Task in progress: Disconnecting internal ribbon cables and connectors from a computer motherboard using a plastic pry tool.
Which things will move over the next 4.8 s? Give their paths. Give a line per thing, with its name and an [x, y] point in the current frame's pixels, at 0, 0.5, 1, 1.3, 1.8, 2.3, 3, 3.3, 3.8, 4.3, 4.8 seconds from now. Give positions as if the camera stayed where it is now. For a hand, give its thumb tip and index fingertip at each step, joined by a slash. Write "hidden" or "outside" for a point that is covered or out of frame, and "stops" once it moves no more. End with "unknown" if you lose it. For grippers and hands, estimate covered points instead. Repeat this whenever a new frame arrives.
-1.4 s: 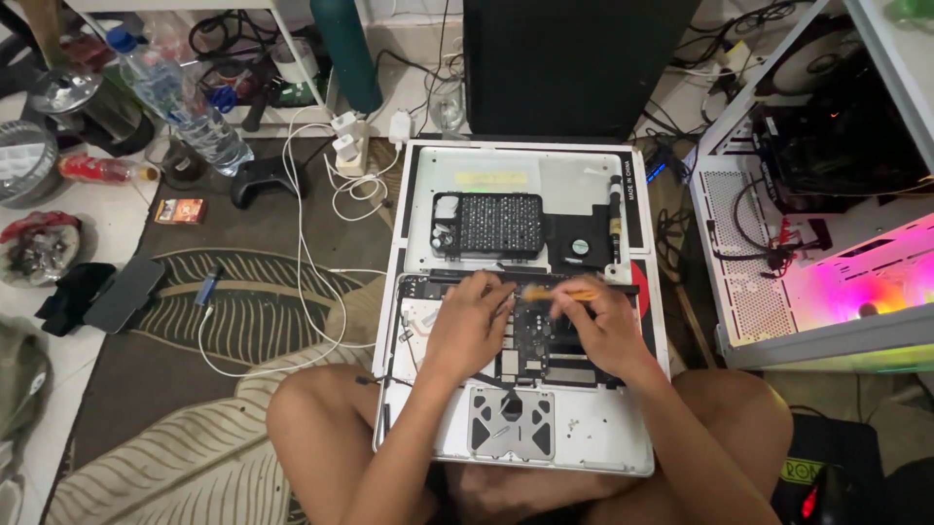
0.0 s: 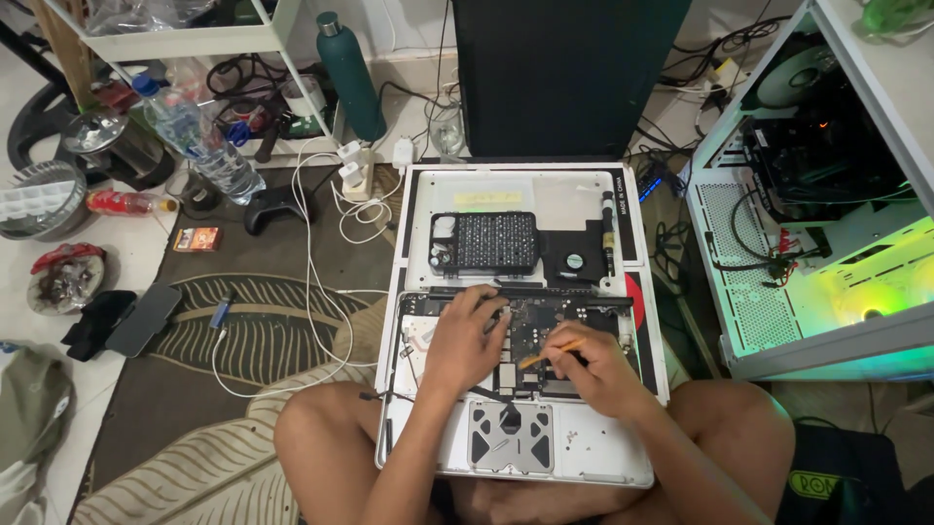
small orange-handled brush: [553, 353] [549, 353] [552, 362] [561, 368] [564, 362] [559, 358] [560, 350] [561, 358] [563, 356] [564, 347] [569, 337]
right hand: [548, 352]/[548, 370] [545, 357]/[541, 370] [545, 359]/[545, 378] [549, 365]/[555, 384] [554, 354]/[559, 373] [553, 352]/[556, 370] [555, 349]/[552, 363] [551, 352]/[554, 370] [556, 351]/[556, 368] [560, 342]/[557, 357] [565, 334]/[562, 348]

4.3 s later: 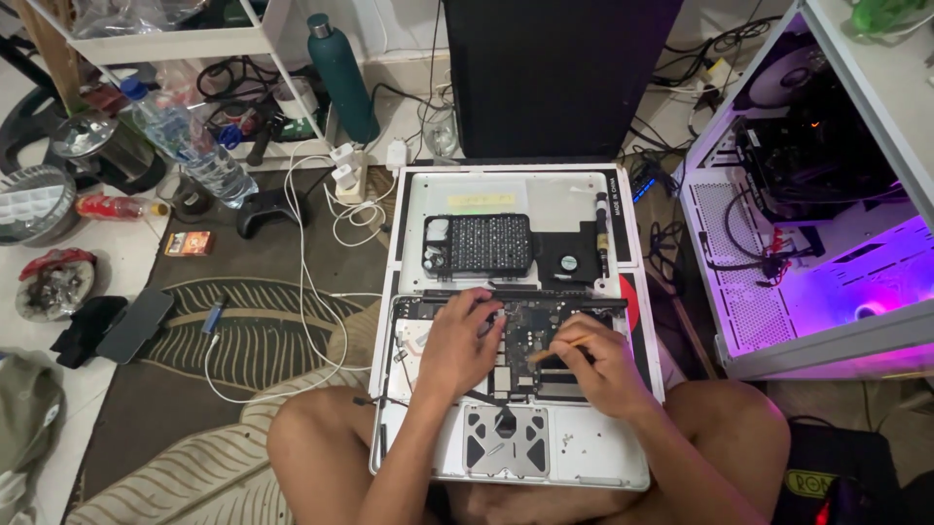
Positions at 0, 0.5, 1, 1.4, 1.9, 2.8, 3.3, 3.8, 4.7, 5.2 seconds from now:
small orange-handled brush: [559, 349] [564, 339] [564, 330] [551, 322] [540, 317] [553, 315] [571, 318] [577, 320] [582, 314] [582, 314]
right hand: [555, 343]/[552, 358] [560, 336]/[556, 350] [561, 331]/[554, 342] [548, 327]/[541, 330] [539, 322]/[531, 325] [550, 314]/[544, 325] [569, 310]/[569, 329] [572, 313]/[569, 326] stops

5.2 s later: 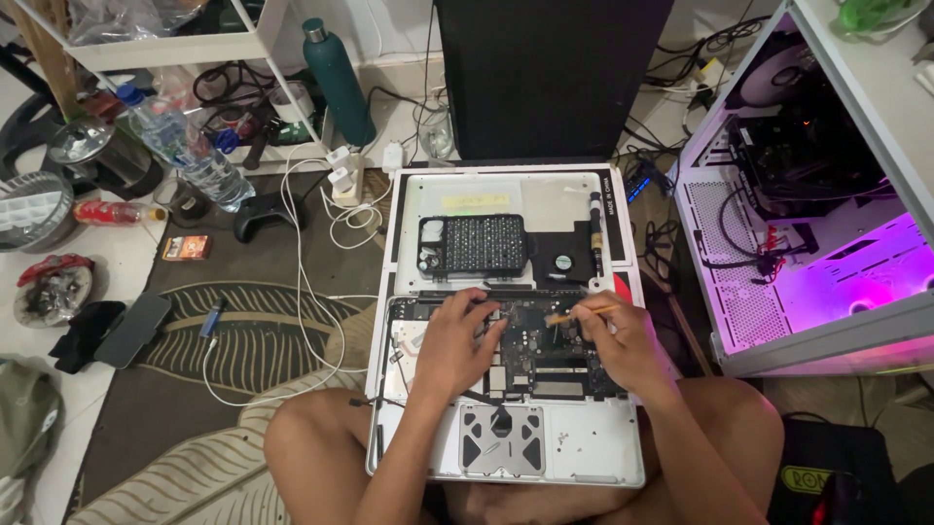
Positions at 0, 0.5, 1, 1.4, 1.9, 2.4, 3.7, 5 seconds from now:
small orange-handled brush: [579, 314] [586, 311] [587, 315] [594, 305] [596, 302] [596, 302] [610, 310] [648, 295]
right hand: [575, 311]/[572, 327] [584, 307]/[577, 319] [590, 304]/[581, 316] [597, 301]/[588, 309] [601, 301]/[591, 308] [597, 297]/[587, 309] [605, 299]/[599, 309] [654, 284]/[640, 300]

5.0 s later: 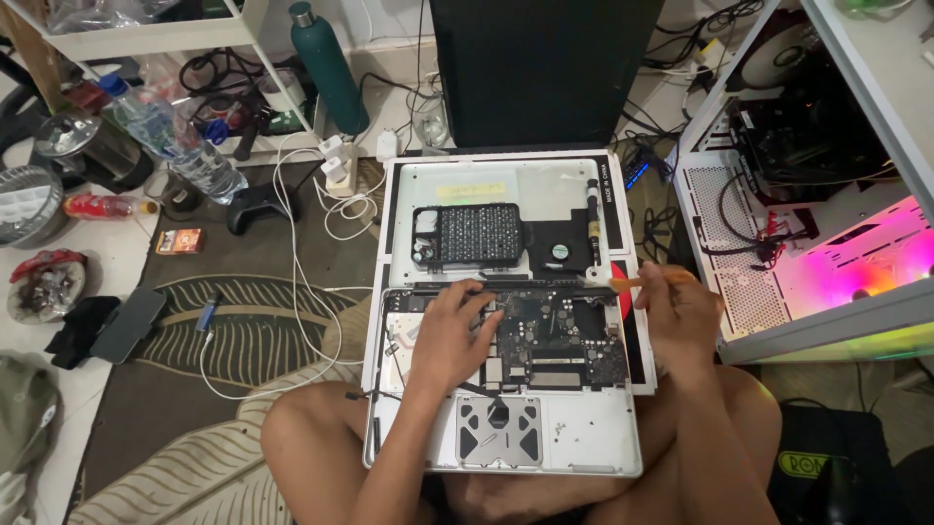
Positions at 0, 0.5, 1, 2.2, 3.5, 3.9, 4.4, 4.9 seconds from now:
small orange-handled brush: [645, 281] [644, 281] [587, 301] [552, 314] [535, 328] [542, 341] [544, 344] [554, 344]
right hand: [651, 269]/[637, 286] [656, 267]/[638, 285] [586, 296]/[577, 305] [546, 319]/[538, 319] [536, 335]/[528, 343] [539, 339]/[542, 361] [541, 339]/[546, 360] [547, 336]/[552, 356]

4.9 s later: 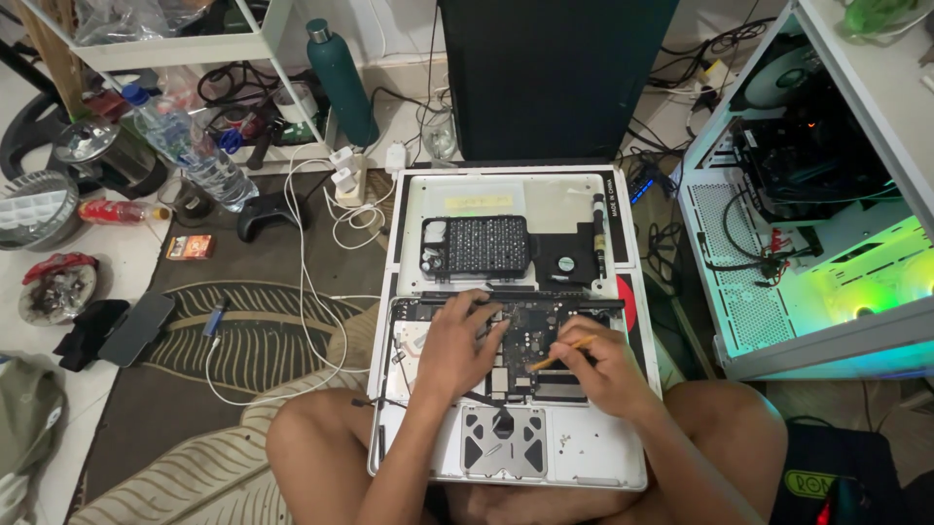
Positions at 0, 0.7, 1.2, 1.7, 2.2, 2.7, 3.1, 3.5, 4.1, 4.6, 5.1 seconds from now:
small orange-handled brush: [560, 354] [570, 336] [577, 338] [580, 344] [577, 337] [579, 330] [582, 332] [583, 325] stops
right hand: [553, 346]/[558, 366] [567, 335]/[565, 352] [571, 332]/[567, 348] [572, 331]/[570, 352] [570, 329]/[570, 349] [572, 326]/[570, 341] [581, 323]/[574, 337] [576, 320]/[573, 336] [573, 325]/[568, 339] [575, 325]/[570, 337] [578, 320]/[568, 330]

